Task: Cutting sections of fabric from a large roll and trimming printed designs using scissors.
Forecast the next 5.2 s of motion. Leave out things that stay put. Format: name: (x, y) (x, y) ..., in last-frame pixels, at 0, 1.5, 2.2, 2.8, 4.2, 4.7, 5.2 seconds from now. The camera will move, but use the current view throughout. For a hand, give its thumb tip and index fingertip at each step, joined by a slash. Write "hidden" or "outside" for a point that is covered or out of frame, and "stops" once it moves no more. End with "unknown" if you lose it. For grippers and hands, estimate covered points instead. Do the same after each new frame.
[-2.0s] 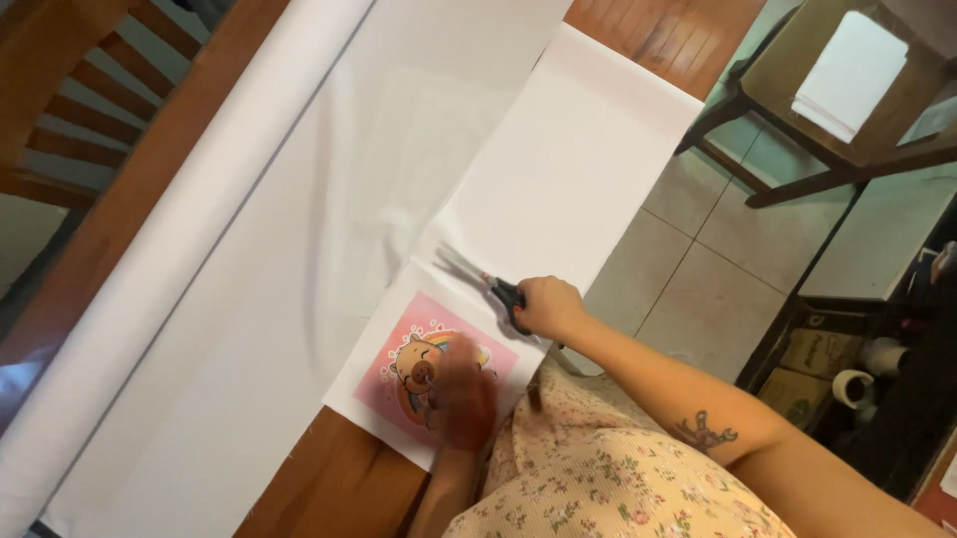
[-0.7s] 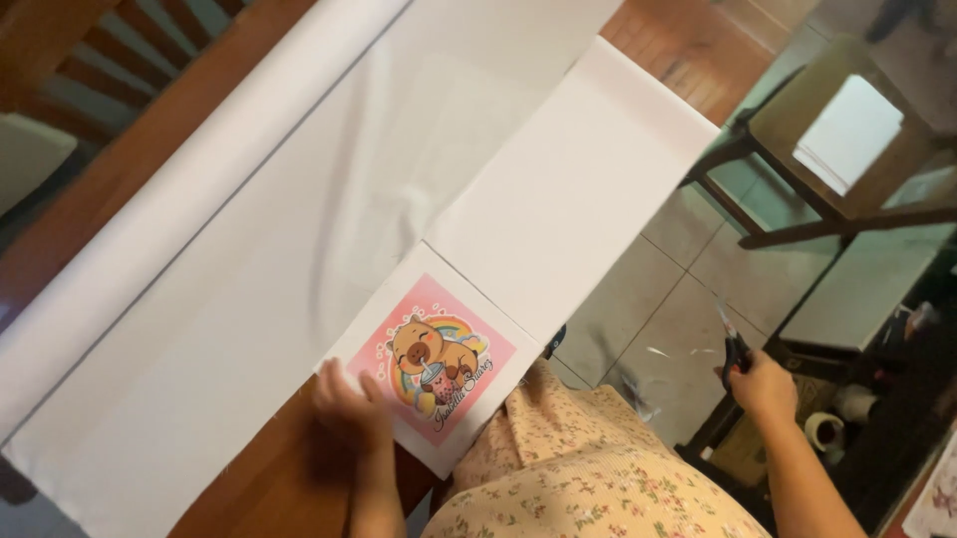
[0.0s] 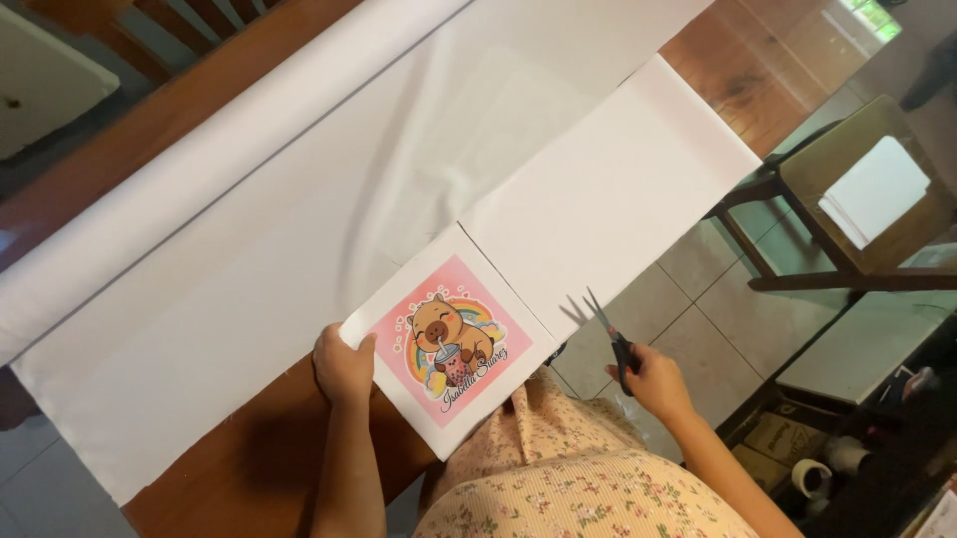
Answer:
black and red scissors: (615, 338) (585, 340) (494, 338) (571, 309) (649, 215) (647, 214) (703, 230)
pink capybara print fabric square: (450, 341) (371, 382) (389, 376) (476, 343) (558, 243) (557, 238) (572, 231)
plain white fabric square: hidden hidden (304, 386) (343, 380) stops
left hand: (372, 336)/(345, 329) (454, 393)/(445, 390) (456, 374)/(460, 358) (446, 265)/(452, 266) (528, 173)/(526, 157) (527, 171)/(525, 155) (541, 240)/(537, 224)
right hand: (605, 372)/(621, 369) (578, 373)/(593, 372) (479, 370)/(493, 361) (553, 335)/(566, 331) (647, 242)/(656, 246) (646, 243)/(656, 243) (687, 254)/(700, 260)

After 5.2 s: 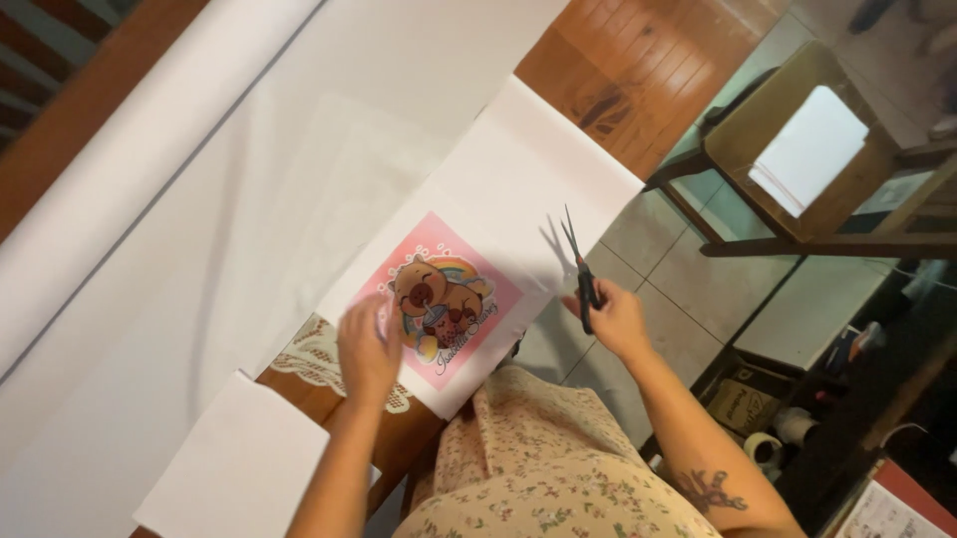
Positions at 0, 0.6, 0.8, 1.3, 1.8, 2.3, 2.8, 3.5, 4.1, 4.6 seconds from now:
black and red scissors: (582, 271) (606, 349) (608, 349) (610, 335) (653, 286) (668, 196) (649, 183) (634, 104) (616, 94) (618, 93)
pink capybara print fabric square: (440, 303) (440, 303) (440, 303) (440, 303) (440, 303) (440, 303) (440, 303) (433, 300) (435, 302) (329, 427)
left hand: (398, 318)/(391, 301) (509, 295)/(495, 258) (508, 293)/(495, 258) (503, 291)/(494, 254) (508, 295)/(493, 257) (403, 368)/(370, 360) (403, 360)/(369, 354) (382, 342)/(358, 350) (383, 344)/(375, 335) (265, 490)/(241, 469)
right hand: (565, 301)/(582, 303) (596, 367)/(610, 372) (599, 367)/(612, 371) (599, 355)/(610, 360) (640, 308)/(644, 310) (641, 215)/(662, 222) (624, 206)/(643, 210) (653, 131)/(669, 109) (638, 118)/(648, 94) (638, 114)/(649, 92)

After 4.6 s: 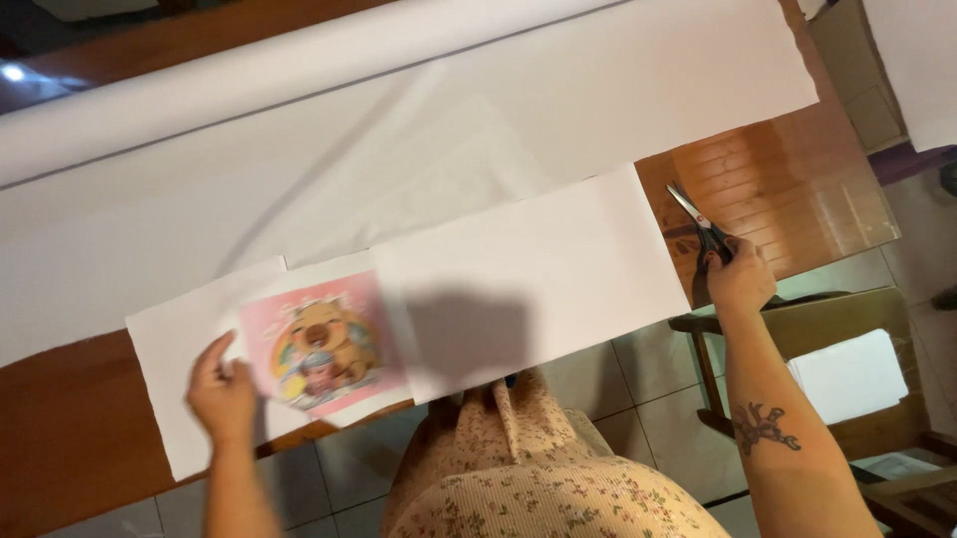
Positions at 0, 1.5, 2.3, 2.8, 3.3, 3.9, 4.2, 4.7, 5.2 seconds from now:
black and red scissors: (706, 230) (730, 358) (685, 373) (682, 338) (668, 341) (673, 342) (657, 352) (656, 342) (671, 335)
folded white fabric strip: (531, 281) (531, 281) (531, 281) (532, 275) (539, 280) (543, 287) stops
left hand: (237, 367)/(233, 337) (669, 260)/(653, 228) (674, 248)/(656, 223) (669, 252)/(653, 220) (673, 260)/(658, 228) (675, 268)/(660, 236) (677, 273)/(664, 240) (681, 275)/(667, 243) (673, 248)/(669, 213)
right hand: (713, 256)/(732, 244) (741, 381)/(718, 392) (699, 388)/(673, 405) (697, 349)/(680, 366) (688, 349)/(665, 374) (692, 344)/(657, 367) (666, 356)/(659, 380) (665, 345)/(652, 370) (678, 341)/(658, 365)

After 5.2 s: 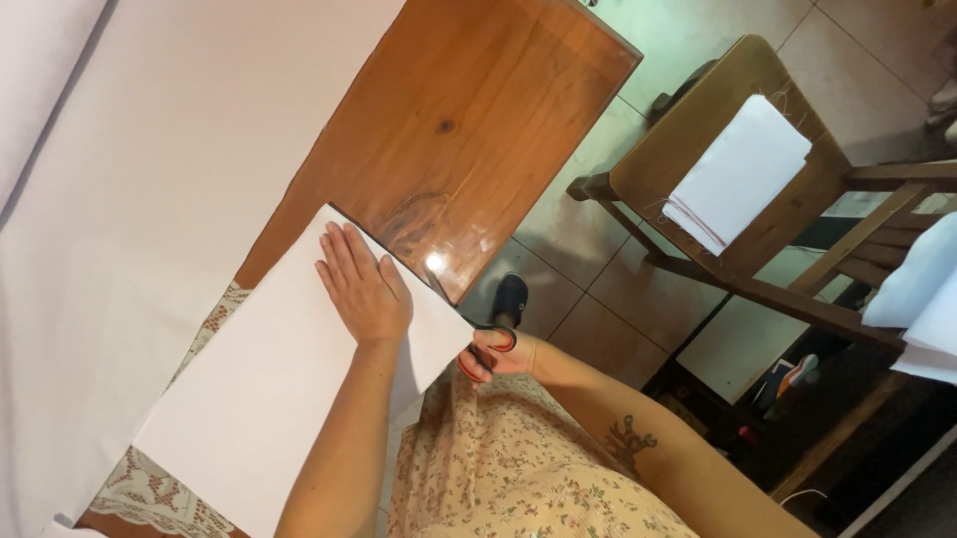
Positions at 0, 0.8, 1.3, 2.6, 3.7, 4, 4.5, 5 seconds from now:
black and red scissors: (468, 323) (463, 311) (458, 309) (461, 300) (468, 291) (468, 283) (531, 244) (512, 124)
folded white fabric strip: (302, 380) (308, 383) (310, 382) (308, 380) (303, 382) (305, 375) (311, 342) (336, 317)
left hand: (384, 259)/(348, 228) (407, 269)/(370, 238) (421, 276)/(386, 243) (470, 308)/(419, 258) (491, 343)/(446, 279) (493, 348)/(452, 283) (461, 246)/(417, 203) (399, 225)/(365, 194)
right hand: (474, 329)/(470, 363) (477, 320)/(466, 360) (473, 321)/(468, 348) (481, 310)/(465, 347) (482, 304)/(486, 333) (479, 298)/(489, 326) (503, 264)/(526, 254) (544, 151)/(551, 123)

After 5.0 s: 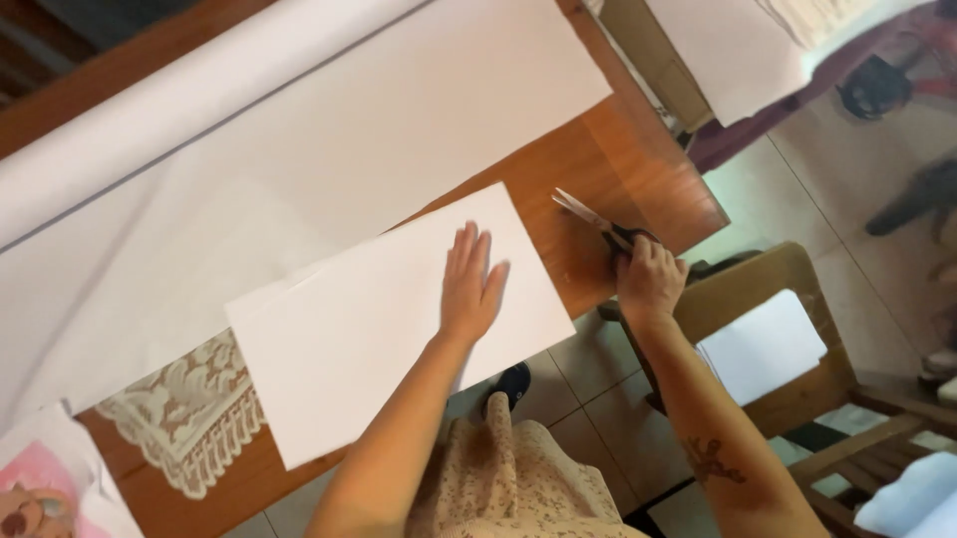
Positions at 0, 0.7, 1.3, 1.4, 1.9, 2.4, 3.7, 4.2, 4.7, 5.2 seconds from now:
folded white fabric strip: (401, 323) (407, 327) (415, 321) (408, 325) (337, 364) (338, 367) (331, 367) stops
left hand: (506, 267)/(486, 234) (407, 371)/(379, 336) (407, 369)/(378, 334) (405, 371)/(377, 335) (293, 357)/(315, 350) (291, 378)/(292, 380) (269, 383)/(267, 384) (264, 388)/(263, 390) (262, 388)/(261, 391) (261, 389)/(255, 388)
right hand: (623, 260)/(638, 241) (566, 304)/(598, 304) (550, 293)/(571, 294) (543, 292)/(564, 299) (333, 446)/(340, 427) (388, 342)/(409, 336) (381, 341)/(408, 328) (382, 344)/(408, 328) (378, 332)/(406, 330) (384, 333)/(411, 327)

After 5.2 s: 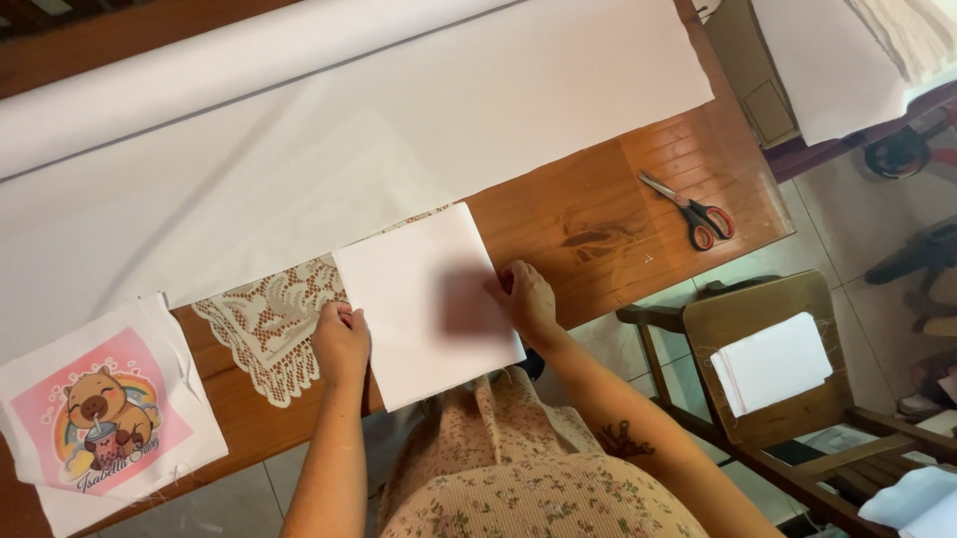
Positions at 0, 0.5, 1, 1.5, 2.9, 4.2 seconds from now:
black and red scissors: (689, 211) (689, 211) (683, 208) (679, 243) (521, 393) (515, 390)
left hand: (359, 315)/(351, 315) (494, 300)/(482, 263) (491, 290)/(476, 259) (493, 286)/(480, 256) (504, 295)/(484, 259) (504, 303)/(488, 268)
right hand: (484, 281)/(505, 280) (588, 248)/(599, 243) (695, 230)/(711, 210) (680, 270)/(675, 270) (535, 395)/(524, 423) (523, 387)/(514, 414)

